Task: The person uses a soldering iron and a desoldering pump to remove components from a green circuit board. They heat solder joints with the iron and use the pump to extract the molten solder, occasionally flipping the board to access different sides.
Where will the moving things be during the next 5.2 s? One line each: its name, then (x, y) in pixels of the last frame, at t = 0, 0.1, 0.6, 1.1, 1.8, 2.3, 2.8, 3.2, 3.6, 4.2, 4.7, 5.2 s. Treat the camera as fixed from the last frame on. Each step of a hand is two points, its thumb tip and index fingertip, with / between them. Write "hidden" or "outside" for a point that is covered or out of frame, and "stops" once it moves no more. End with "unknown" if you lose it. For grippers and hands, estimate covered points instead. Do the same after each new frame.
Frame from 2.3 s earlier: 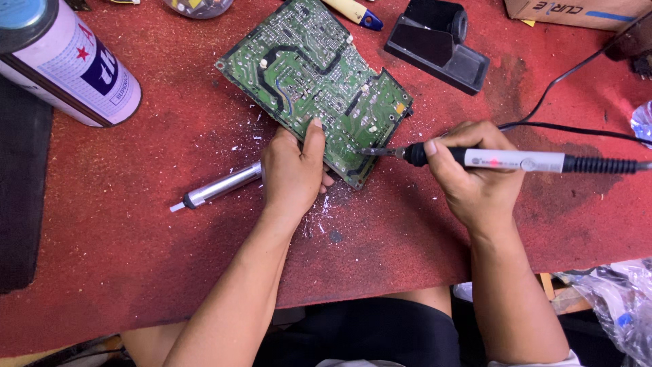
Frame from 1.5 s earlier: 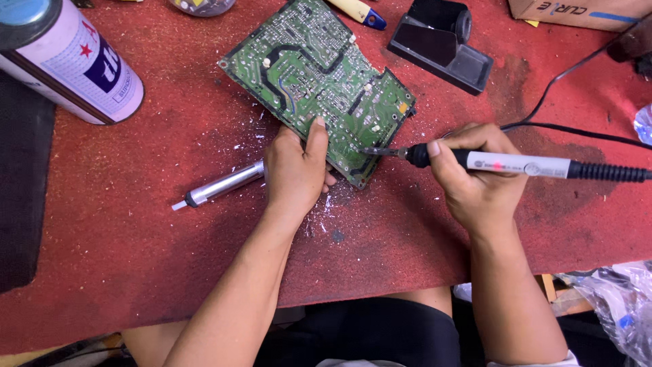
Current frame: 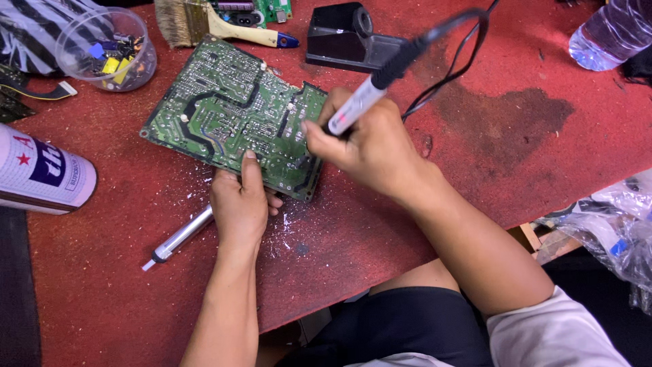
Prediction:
white and black soldering iron: (349, 111) (342, 134) (370, 132) (404, 151) (407, 173) (406, 174) (402, 183) (398, 176) (397, 177) (396, 182) (396, 174) (395, 173)
left hand: (247, 155)/(261, 171) (247, 155)/(261, 171) (248, 156)/(262, 174) (245, 155)/(263, 174) (243, 154)/(262, 173) (242, 153)/(261, 170) (240, 153)/(261, 170) (242, 153)/(263, 171) (241, 153)/(260, 171) (241, 152)/(259, 169) (237, 152)/(258, 168) (235, 151)/(256, 168)
right hand: (306, 131)/(323, 134) (304, 141)/(320, 143) (324, 137)/(338, 143) (359, 142)/(369, 149) (364, 162)/(372, 163) (364, 170)/(374, 172) (360, 172)/(369, 170) (353, 166)/(361, 159) (353, 167)/(362, 161) (353, 172)/(362, 166) (359, 170)/(366, 163) (356, 169)/(364, 160)

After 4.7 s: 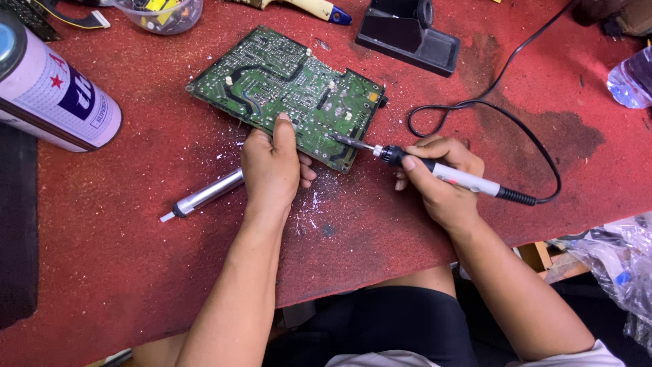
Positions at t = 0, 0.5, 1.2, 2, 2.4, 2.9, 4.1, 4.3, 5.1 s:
green circuit board: (288, 97) (287, 96) (287, 95) (293, 88) stops
white and black soldering iron: (441, 171) (440, 170) (439, 168) (466, 145) (463, 144) (462, 146) (476, 131) (470, 134) (467, 140)
left hand: (282, 119)/(298, 141) (280, 118)/(296, 140) (279, 116)/(295, 139) (320, 130)/(307, 124) (333, 137)/(309, 112) (336, 127)/(308, 110) (346, 136)/(315, 113) (347, 134)/(315, 112) (348, 131)/(317, 112)
right hand: (402, 161)/(410, 155) (400, 160)/(409, 153) (401, 159)/(409, 150) (434, 131)/(435, 131) (432, 133)/(435, 132) (428, 134)/(431, 133) (457, 114)/(448, 114) (451, 119)/(444, 119) (445, 124)/(441, 123)

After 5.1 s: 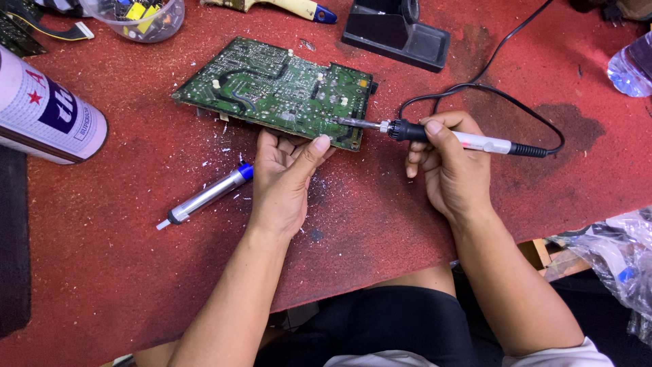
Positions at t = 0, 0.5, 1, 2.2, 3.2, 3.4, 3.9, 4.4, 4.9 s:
green circuit board: (278, 92) (277, 89) (277, 89) (282, 92) (292, 105) stops
white and black soldering iron: (453, 139) (456, 138) (454, 139) (451, 147) (473, 127) (476, 126) (480, 124) (470, 119) (478, 66)
silver and blue desoldering pump: (222, 188) (222, 188) (222, 188) (222, 188) (222, 188) (222, 188) (218, 182) (125, 179) (209, 53)
left hand: (328, 134)/(297, 116) (327, 131)/(297, 116) (326, 129)/(295, 114) (329, 139)/(302, 123) (335, 162)/(314, 177) (311, 180)/(288, 185) (236, 199)/(211, 162) (144, 187)/(117, 159) (151, 4)/(191, 11)
right hand: (430, 123)/(426, 122) (433, 124)/(429, 122) (431, 124)/(427, 122) (423, 135)/(423, 131) (451, 110)/(446, 117) (458, 106)/(451, 112) (452, 108)/(454, 109) (449, 105)/(449, 110) (451, 51)/(445, 66)

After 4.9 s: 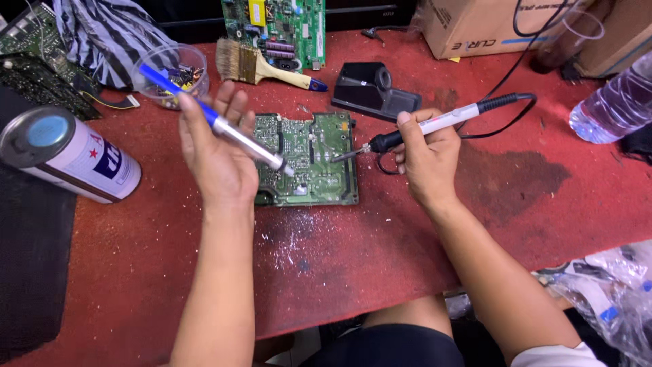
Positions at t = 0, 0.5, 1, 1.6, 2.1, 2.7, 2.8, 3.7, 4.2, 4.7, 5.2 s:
white and black soldering iron: (428, 126) (413, 130) (416, 134) (411, 145) (404, 150) (399, 175) (397, 180) (398, 183) (398, 181) (399, 175) (397, 171)
silver and blue desoldering pump: (219, 123) (212, 124) (224, 151) (230, 138) (246, 137) (253, 139) (253, 140) (243, 143) stops
left hand: (180, 100)/(207, 99) (150, 131)/(210, 95) (180, 137)/(195, 122) (187, 131)/(228, 116) (216, 129)/(252, 120) (225, 129)/(258, 122) (226, 130)/(258, 122) (213, 130)/(248, 122) (215, 130)/(249, 122) stops
right hand: (405, 116)/(403, 127) (396, 118)/(392, 130) (400, 119)/(396, 132) (389, 134)/(387, 145) (379, 142)/(379, 152) (368, 163)/(376, 171) (367, 167)/(376, 175) (369, 167)/(377, 176) (370, 166)/(378, 176) (370, 165)/(377, 164) (369, 166)/(378, 155)

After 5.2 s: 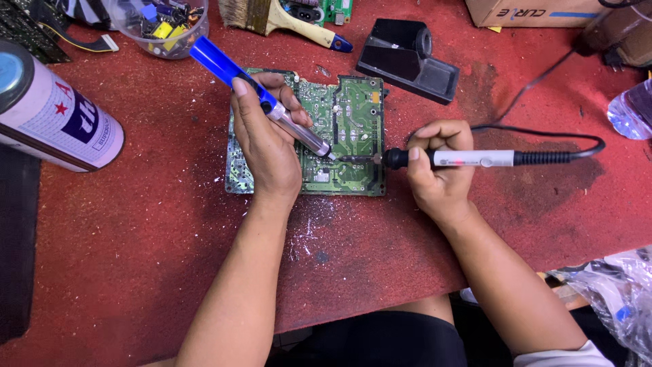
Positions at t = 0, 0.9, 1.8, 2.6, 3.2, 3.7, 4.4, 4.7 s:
white and black soldering iron: (447, 158) (437, 128) (397, 96) (423, 120) (426, 132) (411, 238) (375, 265) (374, 265)
left hand: (238, 86)/(275, 81) (242, 90)/(277, 82) (248, 91)/(284, 84) (243, 92)/(284, 84) (247, 91)/(283, 83) (248, 94)/(283, 84) (251, 92)/(287, 86) (253, 91)/(289, 86)
right hand: (412, 149)/(423, 136) (395, 130)/(406, 124) (357, 108)/(371, 105) (385, 115)/(394, 123) (390, 126)/(397, 135) (381, 214)/(388, 211) (352, 239)/(361, 235) (349, 242)/(361, 236)

